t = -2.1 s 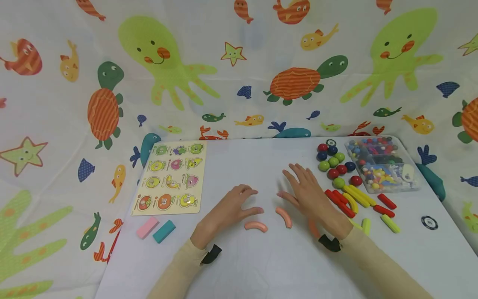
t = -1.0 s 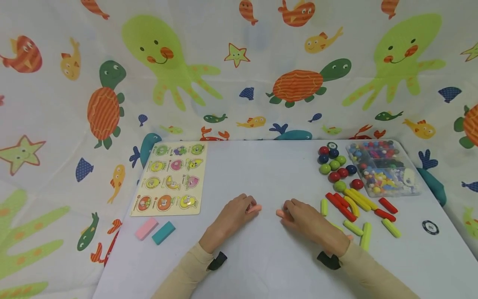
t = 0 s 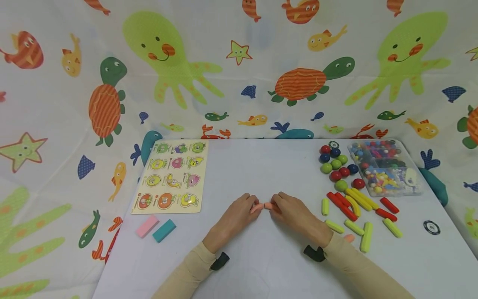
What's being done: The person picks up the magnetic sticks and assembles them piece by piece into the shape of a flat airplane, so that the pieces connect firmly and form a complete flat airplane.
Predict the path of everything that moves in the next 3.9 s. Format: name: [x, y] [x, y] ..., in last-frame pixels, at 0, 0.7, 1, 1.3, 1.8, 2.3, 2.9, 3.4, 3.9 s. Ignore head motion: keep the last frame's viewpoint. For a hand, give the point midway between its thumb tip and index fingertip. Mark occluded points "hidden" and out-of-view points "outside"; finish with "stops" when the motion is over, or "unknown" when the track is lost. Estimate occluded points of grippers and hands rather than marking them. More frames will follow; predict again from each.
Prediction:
curved peach magnetic stick: [258, 207] [257, 207] [256, 207] [256, 207] [253, 220] [252, 222] [249, 219] stops
curved peach magnetic stick: [268, 205] [266, 205] [269, 199] [266, 203] [260, 204] [256, 202] [252, 196] stops
short lime magnetic stick: [325, 207] [325, 207] [325, 207] [325, 207] [325, 207] [325, 207] [325, 205] [325, 203] [312, 192]
left hand: [256, 209] [256, 208] [256, 208] [255, 208] [255, 209] [252, 204] [246, 200] [251, 199] [250, 198]
right hand: [268, 209] [265, 208] [264, 202] [264, 204] [263, 204] [259, 200] [307, 191] [317, 207] [307, 195]

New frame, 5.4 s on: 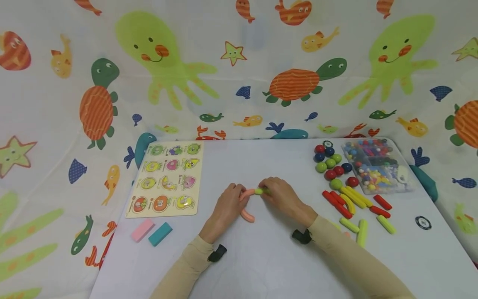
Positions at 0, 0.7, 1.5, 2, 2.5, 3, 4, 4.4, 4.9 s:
short red magnetic stick: [329, 198] [329, 198] [328, 195] [329, 195] [329, 191] [294, 183] [259, 214] stops
left hand: [243, 197] [241, 200] [247, 221] [247, 221] stops
right hand: [257, 192] [319, 182] [324, 200] [325, 200] [324, 194] [288, 186] [254, 217] [254, 218] [253, 214]

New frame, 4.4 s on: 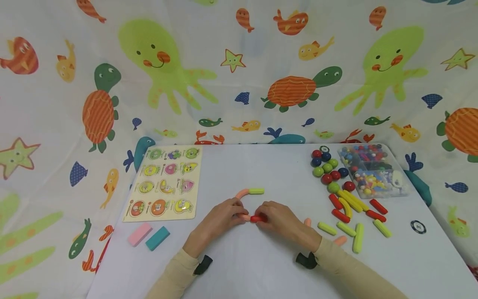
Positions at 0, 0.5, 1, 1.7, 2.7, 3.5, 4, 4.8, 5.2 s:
green magnetic ball: [333, 187] [333, 187] [333, 187] [333, 187] hidden [335, 184] [327, 176] [327, 182] [325, 176]
left hand: [244, 220] [244, 221] [244, 221] [243, 221] [245, 194] stops
right hand: [253, 222] [251, 217] [251, 217] [251, 220] [302, 175] [330, 190] [322, 179] [321, 182] [318, 175]

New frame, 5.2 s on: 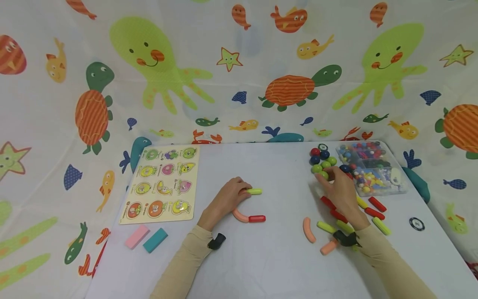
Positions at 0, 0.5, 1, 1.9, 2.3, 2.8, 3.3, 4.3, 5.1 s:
green magnetic ball: [323, 175] [280, 181] [266, 189] [266, 190] [266, 190] [266, 190] [266, 190] [266, 190] [261, 189]
red magnetic ball: [325, 175] [325, 175] [325, 175] [325, 175] [326, 174] [327, 172] [326, 174] [272, 215] [264, 213]
left hand: [247, 193] [246, 193] [246, 193] [246, 191] [252, 203] [257, 221] [254, 222] [253, 220] [247, 218]
right hand: [317, 174] [274, 182] [261, 191] [271, 181] [314, 162] [320, 172] [320, 175] [264, 218] [260, 216]

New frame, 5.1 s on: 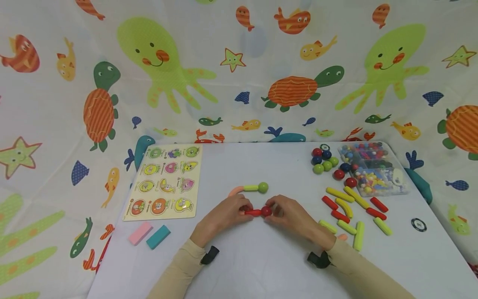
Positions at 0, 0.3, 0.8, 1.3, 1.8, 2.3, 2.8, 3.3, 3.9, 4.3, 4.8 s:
short lime magnetic stick: [251, 188] [246, 186] stops
short red magnetic stick: [253, 213] [248, 211] [245, 211] stops
green magnetic ball: [263, 188] [258, 185] stops
red magnetic ball: [266, 212] [260, 210] [257, 210] stops
short red magnetic stick: [329, 203] [329, 203] [329, 203] [329, 203] [328, 198] [317, 183] [283, 164] [257, 169] [254, 175] stops
left hand: [249, 216] [243, 215] [241, 215] [240, 214] [241, 202] [239, 188] [242, 188] [244, 188] stops
right hand: [262, 215] [271, 204] [307, 187] [328, 195] [323, 202] [312, 187] [278, 163] [253, 166] [250, 173] [250, 174] [285, 158]

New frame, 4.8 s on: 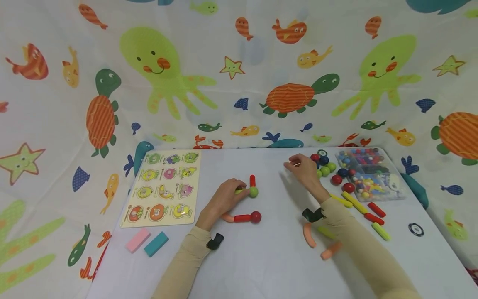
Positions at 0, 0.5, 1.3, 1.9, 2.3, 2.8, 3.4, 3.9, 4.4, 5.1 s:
green magnetic ball: [316, 173] [316, 174] [303, 170] [257, 164] [252, 168] stops
curved peach magnetic stick: [308, 235] [308, 235] [308, 235] [308, 235] [308, 235] [308, 235] [308, 235] [308, 235] [293, 225] [273, 164]
left hand: [244, 191] [245, 184] [248, 183] [248, 182] [248, 183] [247, 180] [242, 170] [245, 170] [250, 168] [252, 170]
right hand: [284, 163] [313, 167] [298, 171] [252, 164] [249, 168] [249, 170] [291, 175] [299, 229] [292, 224] [271, 165]

